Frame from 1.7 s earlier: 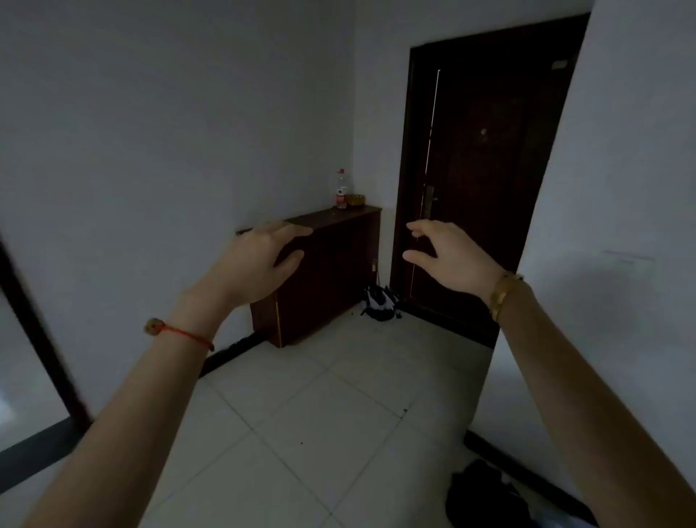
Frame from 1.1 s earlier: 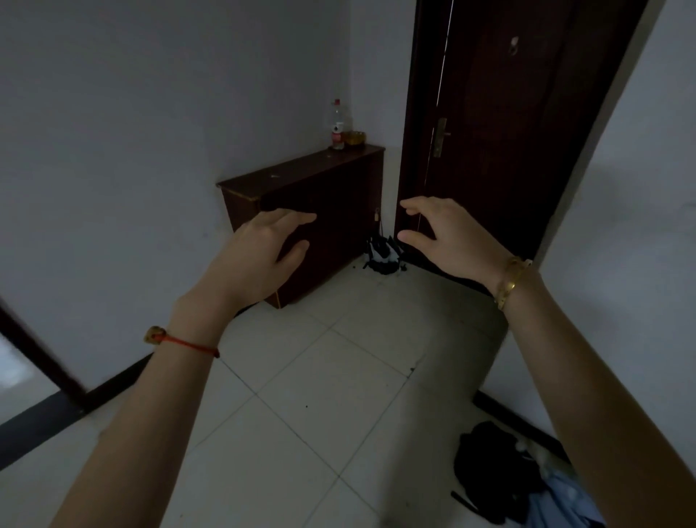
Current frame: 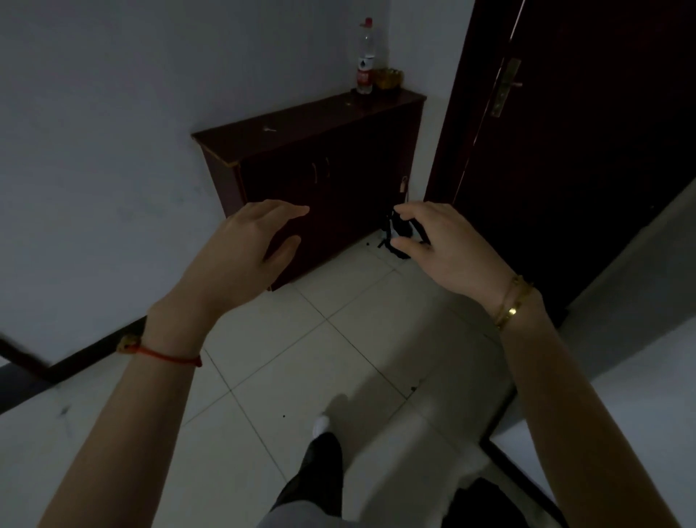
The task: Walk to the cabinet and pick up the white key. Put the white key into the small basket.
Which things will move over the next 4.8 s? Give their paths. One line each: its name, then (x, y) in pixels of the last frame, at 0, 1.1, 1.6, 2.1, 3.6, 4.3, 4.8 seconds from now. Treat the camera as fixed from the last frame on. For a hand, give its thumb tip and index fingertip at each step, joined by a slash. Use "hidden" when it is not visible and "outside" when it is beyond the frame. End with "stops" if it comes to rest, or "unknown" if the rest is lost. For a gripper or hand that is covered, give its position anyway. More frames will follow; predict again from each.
white key: (269, 130) (269, 130) (269, 130) (269, 130) (268, 128) (266, 103) (278, 88)
left hand: (296, 241)/(304, 208) (314, 117)/(318, 105) (315, 89)/(314, 80) (295, 85)/(291, 78) (256, 117)/(255, 118) (267, 107)/(267, 109) (276, 91)/(279, 86)
right hand: (393, 237)/(397, 204) (361, 119)/(364, 110) (352, 87)/(349, 80) (329, 81)/(323, 75) (267, 124)/(265, 123) (264, 93)/(266, 94) (279, 83)/(279, 83)

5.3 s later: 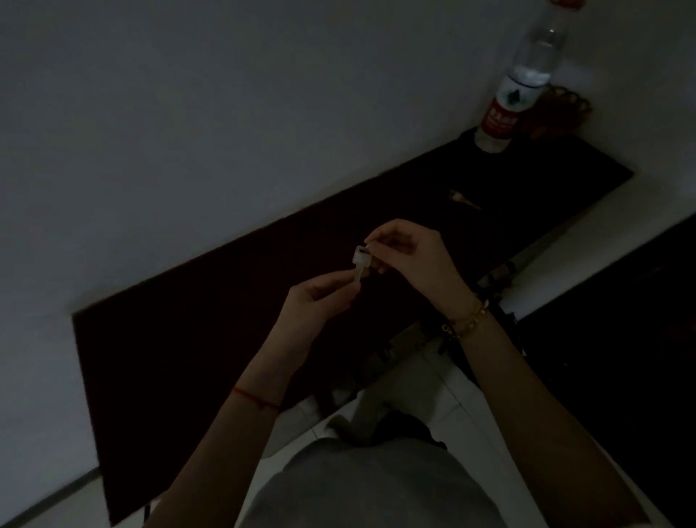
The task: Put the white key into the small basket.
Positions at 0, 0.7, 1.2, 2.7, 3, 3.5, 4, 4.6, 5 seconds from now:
white key: (361, 262) (558, 267) (654, 250) (585, 130) (591, 115) (558, 99) (538, 125) stops
left hand: (358, 286)/(364, 271) (564, 297)/(565, 279) (668, 276)/(658, 261) (597, 138)/(595, 128) (603, 115)/(595, 114) (582, 94)/(571, 93) (566, 106)/(561, 105) (567, 110)/(565, 106) (537, 120)/(534, 111)
right hand: (372, 247)/(369, 242) (575, 252)/(566, 252) (672, 236)/(662, 237) (597, 117)/(593, 120) (604, 99)/(600, 102) (569, 83)/(566, 88) (547, 106)/(543, 111) (584, 102)/(580, 100) (567, 102)/(561, 100)

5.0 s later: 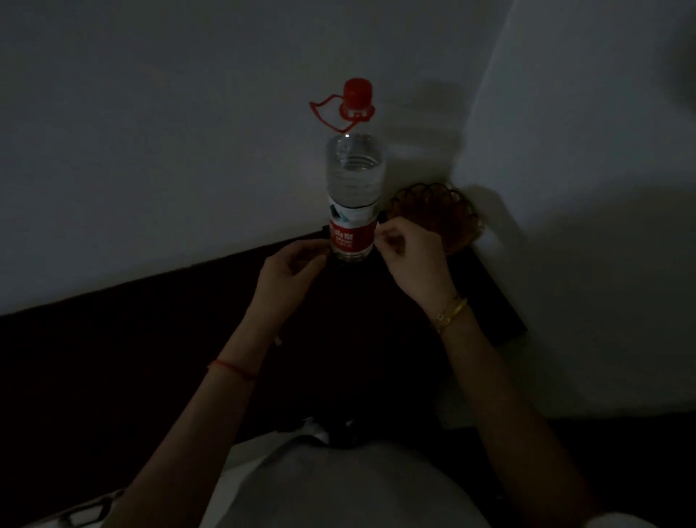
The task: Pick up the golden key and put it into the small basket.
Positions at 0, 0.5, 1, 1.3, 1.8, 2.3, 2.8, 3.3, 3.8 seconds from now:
golden key: (263, 321) (263, 321) (265, 325) (266, 325) (266, 285) (342, 240) (416, 239) (438, 210) hidden
left hand: (322, 260)/(327, 245) (230, 302)/(232, 283) (224, 322)/(224, 303) (225, 321)/(225, 302) (251, 301)/(254, 292) (326, 268)/(330, 262) (410, 267)/(412, 272) (435, 230)/(430, 228) (418, 230)/(419, 226)
right hand: (380, 240)/(378, 234) (276, 287)/(273, 278) (257, 311)/(254, 300) (260, 307)/(259, 303) (266, 273)/(267, 274) (355, 223)/(354, 221) (428, 222)/(425, 219) (448, 194)/(446, 192) (433, 208)/(433, 208)

